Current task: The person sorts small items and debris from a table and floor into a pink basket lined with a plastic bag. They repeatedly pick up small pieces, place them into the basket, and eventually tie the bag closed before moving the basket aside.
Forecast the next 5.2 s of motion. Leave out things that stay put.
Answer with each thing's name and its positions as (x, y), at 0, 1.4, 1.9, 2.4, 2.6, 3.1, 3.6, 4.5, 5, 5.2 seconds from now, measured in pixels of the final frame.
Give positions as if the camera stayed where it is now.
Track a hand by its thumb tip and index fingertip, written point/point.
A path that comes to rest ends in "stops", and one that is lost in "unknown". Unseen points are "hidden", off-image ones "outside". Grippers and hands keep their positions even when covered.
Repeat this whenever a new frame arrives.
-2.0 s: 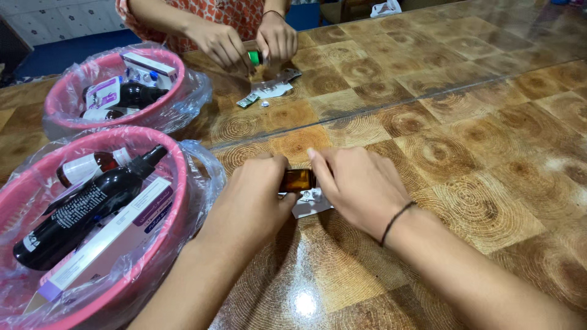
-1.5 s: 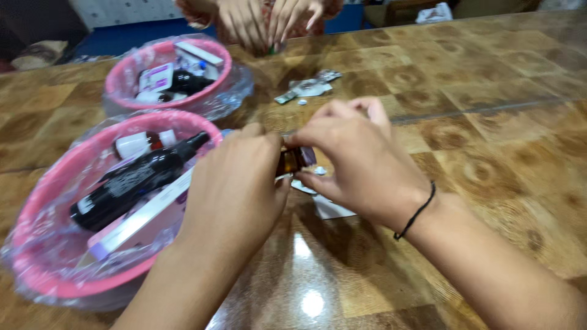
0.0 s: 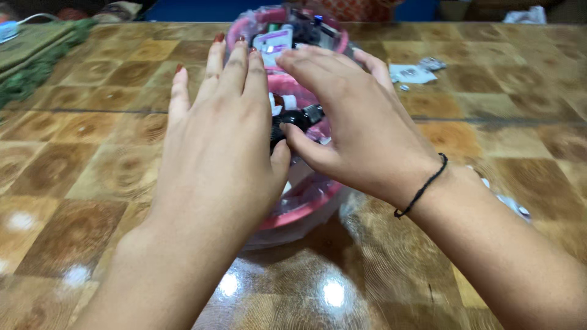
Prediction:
green and silver blister pack: (387, 171) (387, 171) (387, 171) (387, 171) (387, 171) (387, 171) (387, 171) (387, 171) (371, 171) (380, 186)
small square silver blister pack: (519, 210) (519, 210) (519, 210) (519, 210) (519, 210) (519, 210) (519, 210) (519, 210) (552, 268) (567, 294)
left hand: (280, 140)/(246, 44) outside outside outside outside outside outside (438, 171)/(417, 129) (412, 192)/(393, 158) (420, 208)/(404, 170)
right hand: (289, 132)/(280, 58) outside outside outside outside outside outside (453, 166)/(436, 137) (434, 189)/(417, 173) (448, 204)/(437, 189)

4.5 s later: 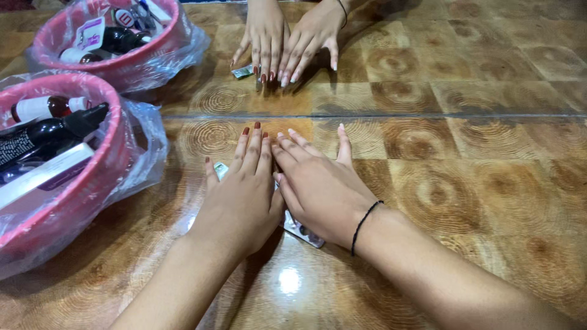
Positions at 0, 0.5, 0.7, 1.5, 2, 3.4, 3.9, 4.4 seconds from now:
green and silver blister pack: (221, 171) (217, 179) (221, 196) hidden hidden outside outside outside
small square silver blister pack: (307, 234) (321, 289) (327, 314) outside hidden outside stops
left hand: (278, 181)/(264, 133) (253, 203)/(244, 164) (256, 221)/(249, 179) outside outside outside outside outside
right hand: (284, 177)/(277, 142) (261, 202)/(259, 182) (262, 221)/(264, 202) outside outside outside outside outside

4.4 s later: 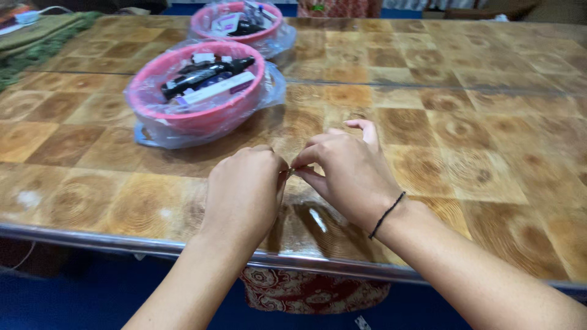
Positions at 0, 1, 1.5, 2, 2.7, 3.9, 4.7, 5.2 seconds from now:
green and silver blister pack: (291, 171) (175, 55) (166, 54) (171, 75) (166, 80) hidden hidden hidden
left hand: (281, 175)/(280, 181) (178, 71)/(185, 67) (174, 71)/(179, 72) (181, 85)/(182, 83) (244, 132)/(249, 105) outside/(260, 263) outside outside
right hand: (300, 176)/(299, 170) (195, 71)/(191, 66) (181, 71)/(186, 67) (187, 78)/(195, 72) (259, 126)/(267, 112) outside/(355, 266) outside outside

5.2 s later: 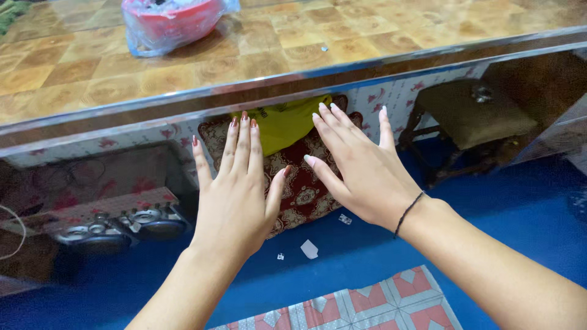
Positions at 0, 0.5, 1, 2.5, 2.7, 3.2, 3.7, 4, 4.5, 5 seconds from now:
white paper slip: (309, 249) (309, 249) (309, 249) (309, 249) (309, 249) (309, 249) (309, 249) (309, 249) (309, 249) (302, 198)
left hand: (285, 171)/(248, 124) (326, 181)/(301, 149) (331, 203)/(310, 181) (322, 207)/(302, 193) (321, 206)/(301, 192) (308, 207)/(290, 193) (311, 209)/(294, 196) (308, 211)/(290, 198) (307, 208)/(294, 195) (311, 212)/(298, 201)
right hand: (314, 162)/(321, 115) (347, 174)/(348, 139) (357, 197)/(354, 171) (337, 202)/(330, 181) (340, 203)/(331, 182) (328, 204)/(323, 185) (324, 204)/(321, 186) (322, 202)/(319, 186) (310, 198)/(314, 182) (308, 197)/(312, 190)

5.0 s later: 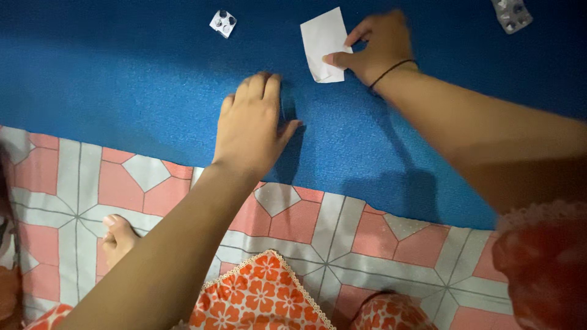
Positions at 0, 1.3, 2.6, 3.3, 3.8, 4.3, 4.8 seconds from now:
white paper slip: (327, 44) (317, 269) hidden hidden hidden hidden hidden
left hand: (297, 124)/(278, 74) (320, 236)/(303, 188) unknown
right hand: (328, 61)/(351, 46) (334, 217)/(328, 191) unknown

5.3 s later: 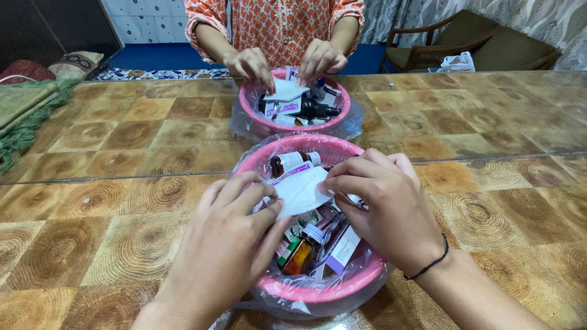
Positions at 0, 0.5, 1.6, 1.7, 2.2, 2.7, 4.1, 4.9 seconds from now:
left hand: (287, 225)/(279, 207) (307, 219)/(280, 151) outside outside unknown
right hand: (335, 202)/(325, 190) (333, 207)/(336, 142) outside outside unknown

